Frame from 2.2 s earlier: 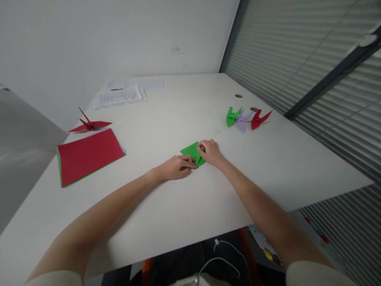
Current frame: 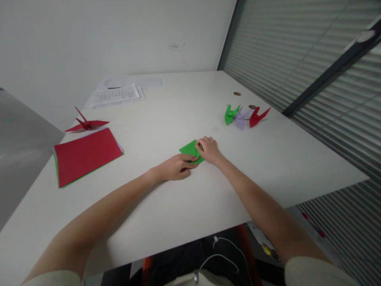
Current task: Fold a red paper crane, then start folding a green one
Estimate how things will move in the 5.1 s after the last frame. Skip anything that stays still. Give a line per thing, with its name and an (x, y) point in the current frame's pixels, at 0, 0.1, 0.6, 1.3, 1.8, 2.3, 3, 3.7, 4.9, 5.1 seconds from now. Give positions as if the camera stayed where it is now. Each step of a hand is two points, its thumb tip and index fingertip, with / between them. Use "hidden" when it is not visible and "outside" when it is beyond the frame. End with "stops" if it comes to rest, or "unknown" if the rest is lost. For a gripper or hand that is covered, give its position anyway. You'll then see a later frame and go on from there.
right hand: (197, 145)/(197, 147) (197, 145)/(197, 146) (197, 145)/(196, 146) (197, 145)/(196, 146) (197, 145)/(197, 146) (197, 145)/(197, 146) (196, 145)/(197, 146) (196, 146)/(197, 144) (204, 161)/(197, 153) (207, 149)/(200, 146)

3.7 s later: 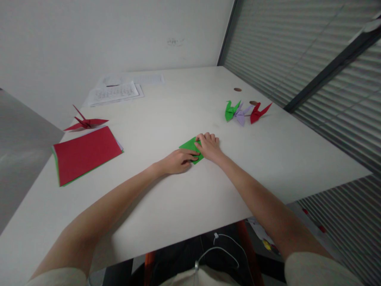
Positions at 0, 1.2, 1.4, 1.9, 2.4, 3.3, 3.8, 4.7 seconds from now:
partly folded green origami paper: (194, 149) (195, 149) (195, 149) (196, 150) (197, 152) (197, 154) (198, 157) (199, 159)
left hand: (188, 162)/(198, 163) (190, 162)/(197, 165) (190, 162)/(198, 164) (193, 165)/(195, 164) (205, 178)/(198, 162) (205, 178)/(198, 166) (204, 177)/(198, 164) (193, 162)/(195, 162)
right hand: (196, 144)/(197, 141) (204, 158)/(197, 150) (207, 146)/(200, 143) (209, 140)/(206, 140) (194, 145)/(192, 141) (199, 147)/(200, 145) (202, 155)/(199, 158) (203, 161)/(196, 161)

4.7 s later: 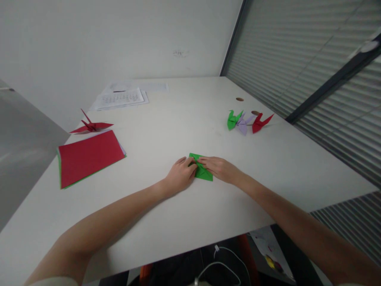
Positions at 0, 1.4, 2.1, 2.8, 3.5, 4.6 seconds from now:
left hand: (195, 169)/(197, 170) (196, 170)/(196, 162) (200, 172)/(196, 164) (201, 171)/(202, 163) (201, 171)/(199, 166) (201, 172)/(201, 169)
right hand: (205, 169)/(198, 169) (205, 171)/(199, 171) (209, 173)/(198, 171) (210, 174)/(199, 171) (210, 168)/(210, 172) (208, 174)/(210, 176)

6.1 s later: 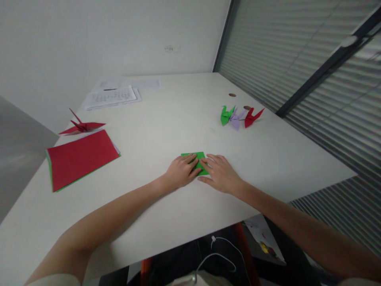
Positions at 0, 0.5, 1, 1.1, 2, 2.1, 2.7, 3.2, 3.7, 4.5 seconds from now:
partly folded green origami paper: (196, 164) (199, 161) (202, 159) (202, 158) (201, 158) (201, 158) (196, 154) (196, 157) (193, 150) (188, 151)
left hand: (201, 169)/(200, 162) (203, 182)/(200, 164) (211, 194)/(207, 170) (212, 197)/(207, 171) (197, 177)/(201, 170) (198, 177)/(200, 171) (195, 170)/(190, 172) (195, 168)/(194, 164) (187, 154)/(191, 152) (190, 162)/(188, 159)
right hand: (197, 178)/(198, 163) (206, 176)/(199, 165) (204, 150)/(203, 156) (201, 140)/(202, 148) (190, 142)/(194, 144) (191, 142)/(194, 144) (199, 143)/(197, 140) (200, 149)/(201, 148) (209, 128)/(200, 135) (195, 153)/(193, 144)

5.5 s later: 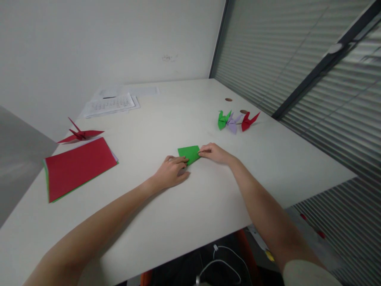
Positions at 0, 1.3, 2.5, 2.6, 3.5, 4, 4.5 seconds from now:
left hand: (188, 173)/(187, 170) (188, 175)/(187, 176) (187, 176)/(186, 177) (187, 176)/(186, 177) (187, 174)/(188, 176) (188, 176)/(191, 176) (190, 175)/(196, 165)
right hand: (198, 155)/(197, 157) (196, 150)/(195, 151) stops

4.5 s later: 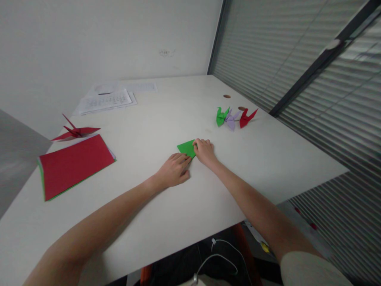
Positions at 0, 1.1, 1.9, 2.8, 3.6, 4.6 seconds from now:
left hand: (188, 171)/(194, 162) (184, 166)/(193, 159) (190, 172)/(190, 168) (185, 165)/(192, 161) (187, 168)/(189, 169) (186, 169)/(191, 168)

